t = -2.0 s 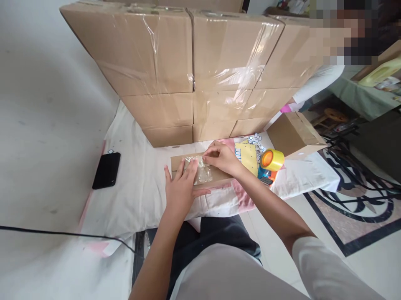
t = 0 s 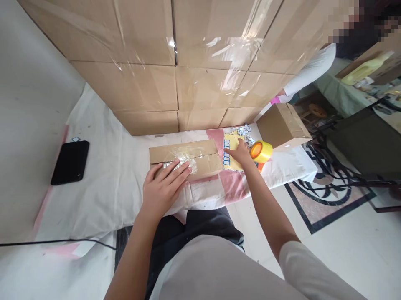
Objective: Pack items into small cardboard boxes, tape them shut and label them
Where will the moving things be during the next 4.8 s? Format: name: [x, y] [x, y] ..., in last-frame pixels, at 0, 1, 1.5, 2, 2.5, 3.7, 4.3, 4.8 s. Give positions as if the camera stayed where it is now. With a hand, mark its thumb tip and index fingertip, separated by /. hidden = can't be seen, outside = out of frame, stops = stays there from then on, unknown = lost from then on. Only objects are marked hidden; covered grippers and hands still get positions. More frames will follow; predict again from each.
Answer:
small cardboard box with dark contents: [185, 161] [180, 160] [179, 161] [173, 163] stops
yellow label sheet: [233, 152] [234, 155] [238, 163] [243, 177] [237, 194] [235, 181] [234, 183] [232, 183]
left hand: [183, 179]/[191, 170] [185, 178]/[196, 167] [187, 177]/[198, 168] [240, 179]/[223, 164] [244, 183]/[228, 162] [235, 176]/[236, 162] [231, 172]/[230, 172] [231, 169]/[231, 171]
right hand: [224, 151]/[237, 140] [235, 146]/[237, 139] unknown

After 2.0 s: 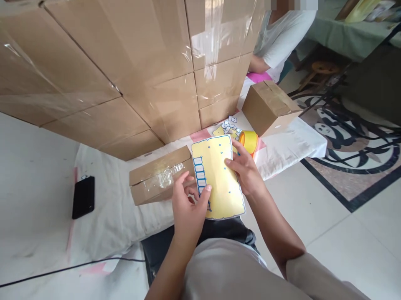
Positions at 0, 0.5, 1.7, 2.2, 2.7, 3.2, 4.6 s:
yellow label sheet: [217, 178] [217, 193] [216, 179] [216, 181] [216, 181] [218, 177] [223, 153]
small white label: hidden hidden hidden hidden hidden [199, 175] [204, 159]
left hand: [207, 183]/[191, 172] [214, 186]/[196, 168] [202, 181]/[198, 168] [199, 178]/[200, 177] [197, 175]/[199, 177] [198, 175]/[200, 178] [158, 176]/[157, 176]
right hand: [225, 159]/[226, 139] [220, 180]/[214, 172] [215, 169]/[213, 166] [208, 176]/[209, 173] [210, 173]/[211, 171] [212, 173]/[212, 173] [203, 158]/[203, 164]

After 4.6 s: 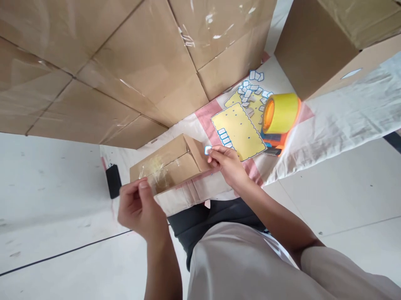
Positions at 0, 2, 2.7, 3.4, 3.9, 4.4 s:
small cardboard box with dark contents: [169, 165] hidden [335, 22] stops
small cardboard box with blue snack bag: hidden hidden hidden [82, 112] [82, 112] [73, 118]
left hand: [145, 183]/[145, 182] [153, 183]/[152, 184] [99, 193]/[110, 190] [77, 136]/[89, 136] [67, 107]/[73, 107] [62, 111]/[59, 109]

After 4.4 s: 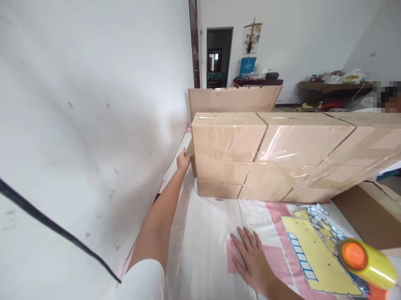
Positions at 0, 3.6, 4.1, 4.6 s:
small cardboard box with blue snack bag: [191, 157] [221, 246] [222, 244] [208, 248]
blue snack bag: hidden [241, 269] [249, 257] [228, 254]
left hand: [190, 151]/[186, 147] [208, 254]/[215, 249] [213, 247]/[229, 239] [211, 253]/[218, 249]
right hand: [236, 257]/[230, 237] [242, 287]/[239, 244] [241, 286]/[239, 245] [240, 283]/[241, 253]

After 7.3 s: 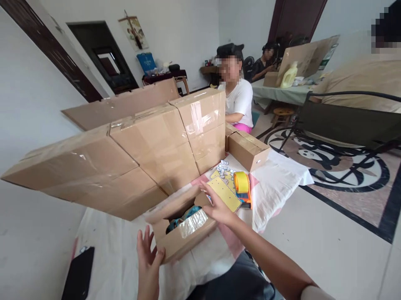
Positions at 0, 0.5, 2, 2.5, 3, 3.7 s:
left hand: [160, 243]/[139, 232] [186, 240]/[182, 223] [149, 261]/[153, 272] [146, 264]/[151, 273] [140, 271]/[152, 266] [183, 238]/[178, 221]
right hand: [204, 207]/[201, 185] [208, 204]/[203, 206] [201, 212]/[200, 205] unknown

